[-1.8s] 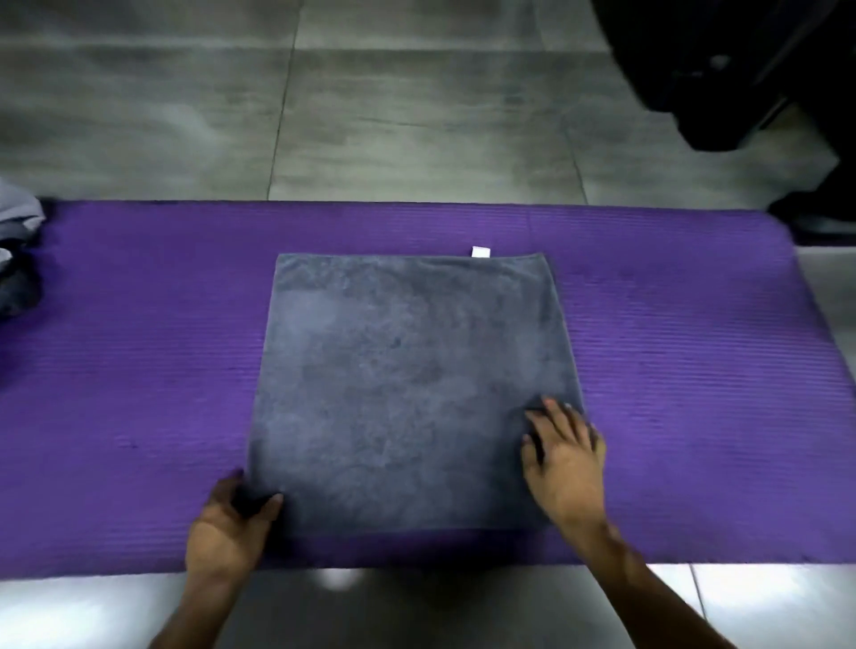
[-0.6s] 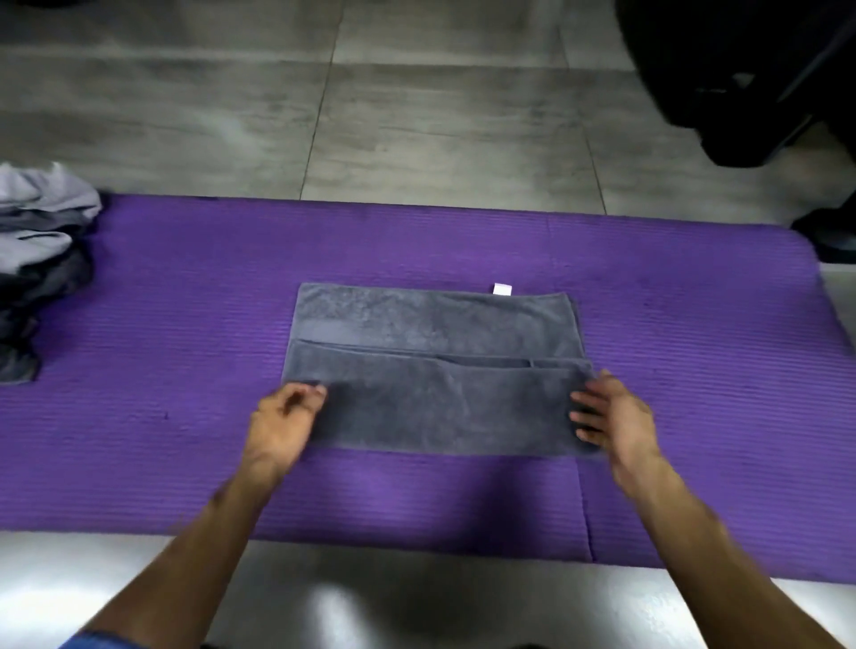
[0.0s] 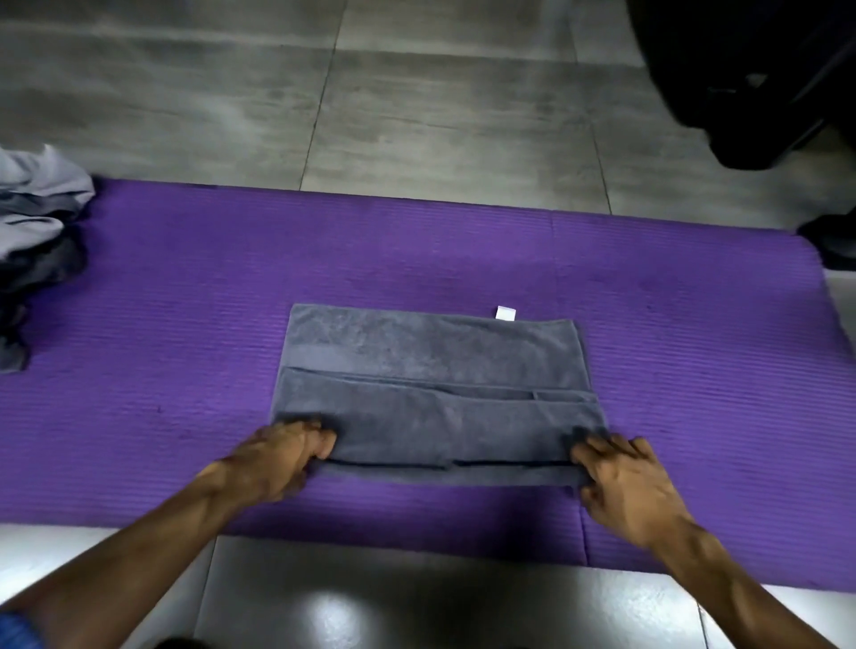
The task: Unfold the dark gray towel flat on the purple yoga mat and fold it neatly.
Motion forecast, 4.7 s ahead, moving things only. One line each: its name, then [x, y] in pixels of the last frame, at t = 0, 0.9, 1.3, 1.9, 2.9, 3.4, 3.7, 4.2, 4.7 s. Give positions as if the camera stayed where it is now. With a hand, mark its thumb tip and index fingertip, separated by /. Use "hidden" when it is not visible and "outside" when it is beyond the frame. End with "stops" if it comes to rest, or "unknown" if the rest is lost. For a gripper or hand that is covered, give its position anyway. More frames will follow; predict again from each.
left hand: [307, 468]/[331, 455] [283, 400]/[288, 396] [275, 370]/[274, 366] [289, 318]/[287, 310] [360, 361]/[339, 331] [368, 428]/[365, 386] [382, 470]/[375, 434] [424, 496]/[414, 462] [322, 446]/[318, 430]
right hand: [590, 504]/[580, 477] [588, 425]/[582, 403] [593, 397]/[602, 385] [578, 330]/[590, 322] [503, 368]/[521, 333] [499, 367]/[521, 329] [430, 428]/[442, 385] [436, 477]/[451, 429] [572, 461]/[598, 434]

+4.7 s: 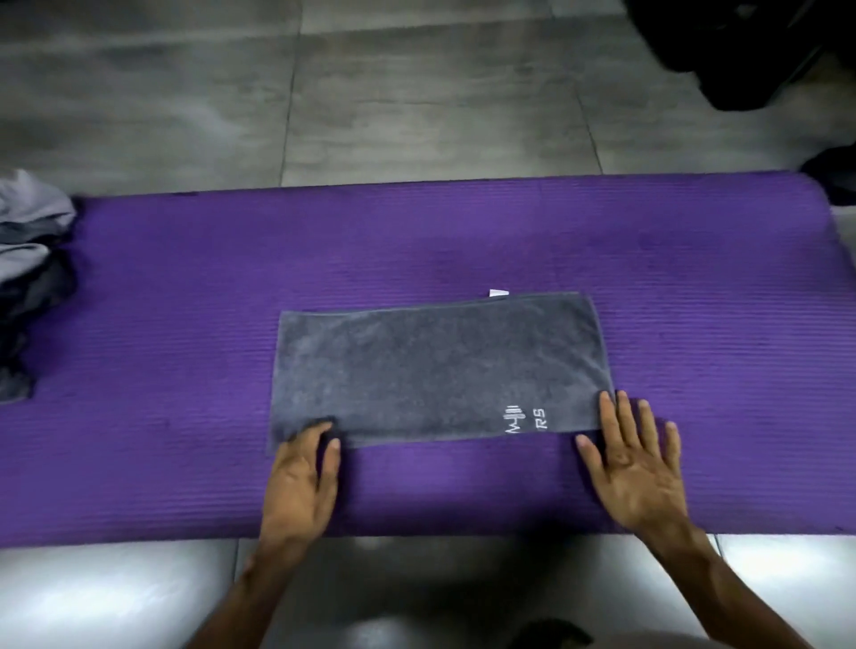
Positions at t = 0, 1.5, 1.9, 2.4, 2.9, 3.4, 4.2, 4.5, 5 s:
dark gray towel with white logo: [441, 372] [514, 353] [532, 361] [529, 383] [509, 412] [512, 414] [512, 403] [527, 435] [497, 446]
left hand: [331, 443]/[326, 427] [538, 410]/[531, 355] [468, 458]/[466, 399] [462, 492]/[464, 443] [484, 396]/[460, 348] [448, 517]/[434, 456] [475, 443]/[491, 429] [429, 385]/[440, 364] [436, 452]/[431, 400]
right hand: [584, 432]/[609, 402] [501, 333]/[494, 314] [597, 328]/[584, 305] [590, 366]/[596, 340] [519, 378]/[531, 337] [537, 456]/[541, 407] [571, 494]/[568, 446] [652, 427]/[645, 396] [543, 403]/[557, 398]

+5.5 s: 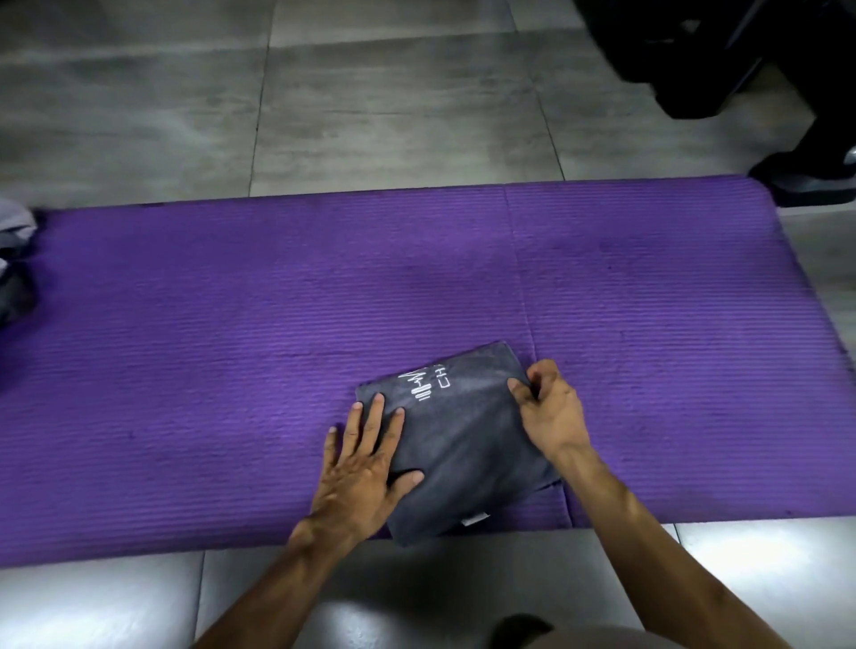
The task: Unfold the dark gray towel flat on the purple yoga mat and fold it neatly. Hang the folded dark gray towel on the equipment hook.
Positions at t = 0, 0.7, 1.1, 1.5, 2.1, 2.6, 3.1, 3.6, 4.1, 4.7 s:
left hand: [422, 469]/[397, 411] [454, 533]/[427, 440] [409, 499]/[402, 456] [282, 384]/[273, 370] unknown
right hand: [514, 380]/[531, 383] [484, 419]/[489, 388] [490, 375]/[504, 340] [381, 406]/[385, 384] unknown

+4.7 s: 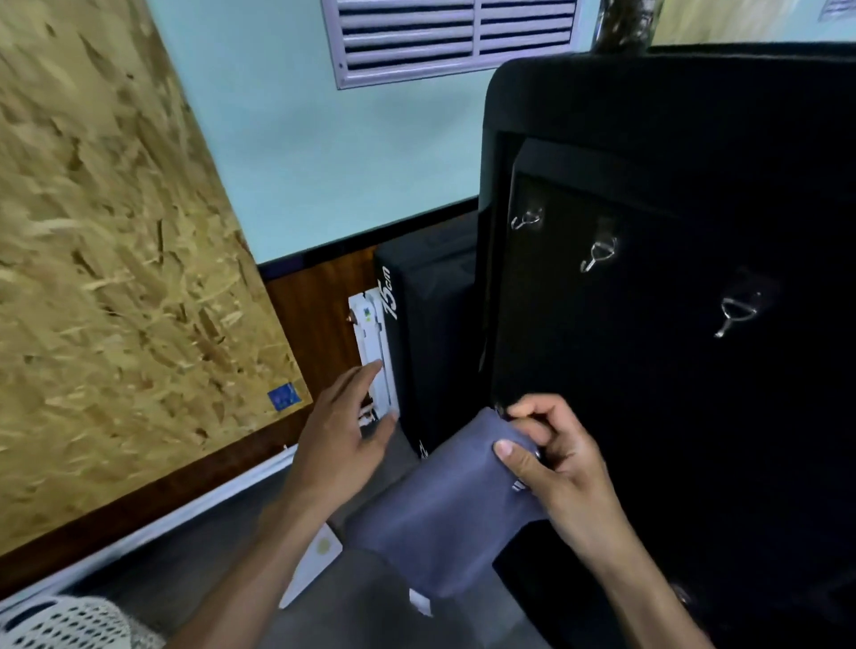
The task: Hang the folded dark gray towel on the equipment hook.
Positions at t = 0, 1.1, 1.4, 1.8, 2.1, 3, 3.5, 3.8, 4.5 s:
dark gray towel with white logo: [448, 508] [468, 348] [477, 320] [486, 337] [492, 345] [496, 353] [510, 321] stops
left hand: [397, 399]/[384, 348] [477, 247]/[482, 223] [493, 227]/[499, 205] [504, 239]/[506, 219] [518, 236]/[519, 217] [516, 254]/[521, 239] [471, 325]/[433, 282] [360, 507]/[326, 469] outside
right hand: [497, 435]/[502, 420] [488, 240]/[483, 239] [505, 219]/[499, 213] [517, 233]/[518, 223] [534, 230]/[531, 222] [522, 266]/[538, 242] [511, 413]/[527, 379] outside/[449, 616] outside

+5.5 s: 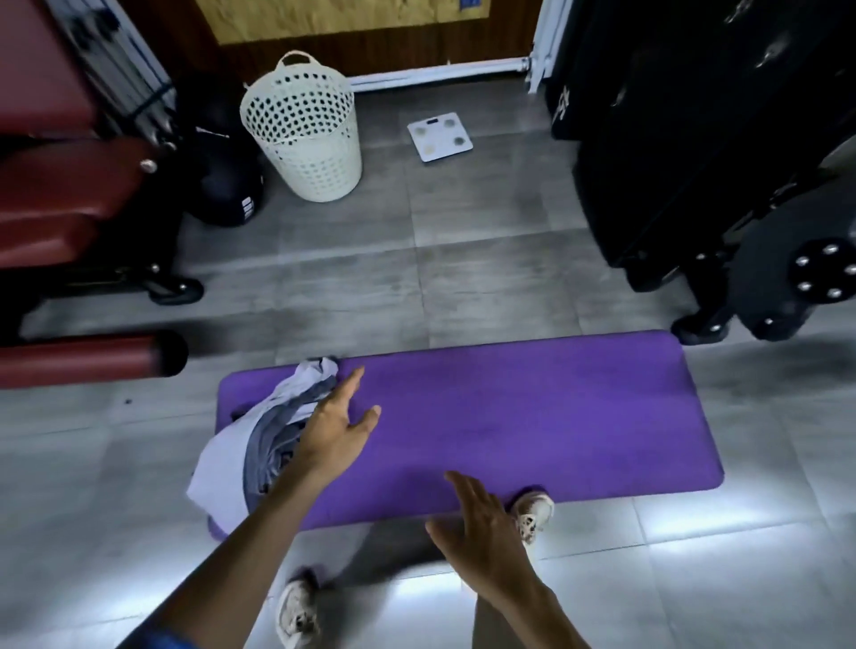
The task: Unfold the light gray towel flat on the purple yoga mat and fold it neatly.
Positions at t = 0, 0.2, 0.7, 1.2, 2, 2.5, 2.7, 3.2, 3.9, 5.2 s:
light gray towel: [238, 448] [238, 448] [238, 448] [238, 448] [189, 452] [103, 444] [104, 494] outside outside [761, 427]
left hand: [377, 409]/[362, 369] [250, 463]/[241, 420] [136, 507]/[134, 479] [176, 487]/[175, 473] [169, 496]/[169, 465] [27, 458]/[22, 468] outside outside outside [700, 461]/[666, 502]
right hand: [431, 519]/[446, 467] [298, 580]/[329, 539] [164, 607]/[198, 575] [196, 512]/[211, 500] [150, 487]/[155, 465] outside outside outside outside outside

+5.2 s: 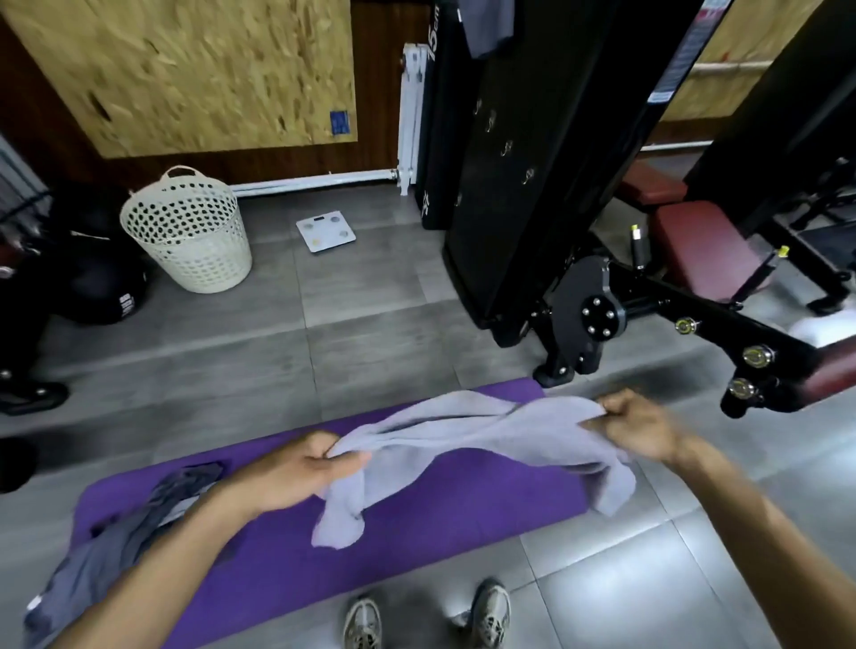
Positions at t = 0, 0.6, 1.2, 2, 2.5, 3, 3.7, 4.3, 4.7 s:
light gray towel: [475, 431] [520, 419] [527, 391] [484, 409] [505, 381] [471, 367] [480, 368] [434, 409] [410, 475]
left hand: [376, 451]/[347, 482] [474, 377]/[508, 380] [468, 379]/[502, 392] [444, 318]/[428, 312] [452, 324]/[439, 346] [460, 280]/[452, 298] [324, 332]/[341, 323] [297, 386]/[292, 395] [284, 540]/[239, 557]
right hand: [581, 429]/[597, 443] [562, 393]/[552, 360] [562, 325]/[581, 362] [533, 402]/[551, 392] [530, 363]/[540, 347] [538, 355]/[566, 344] [557, 360]/[593, 366] [570, 353]/[599, 363] [558, 484]/[572, 478]

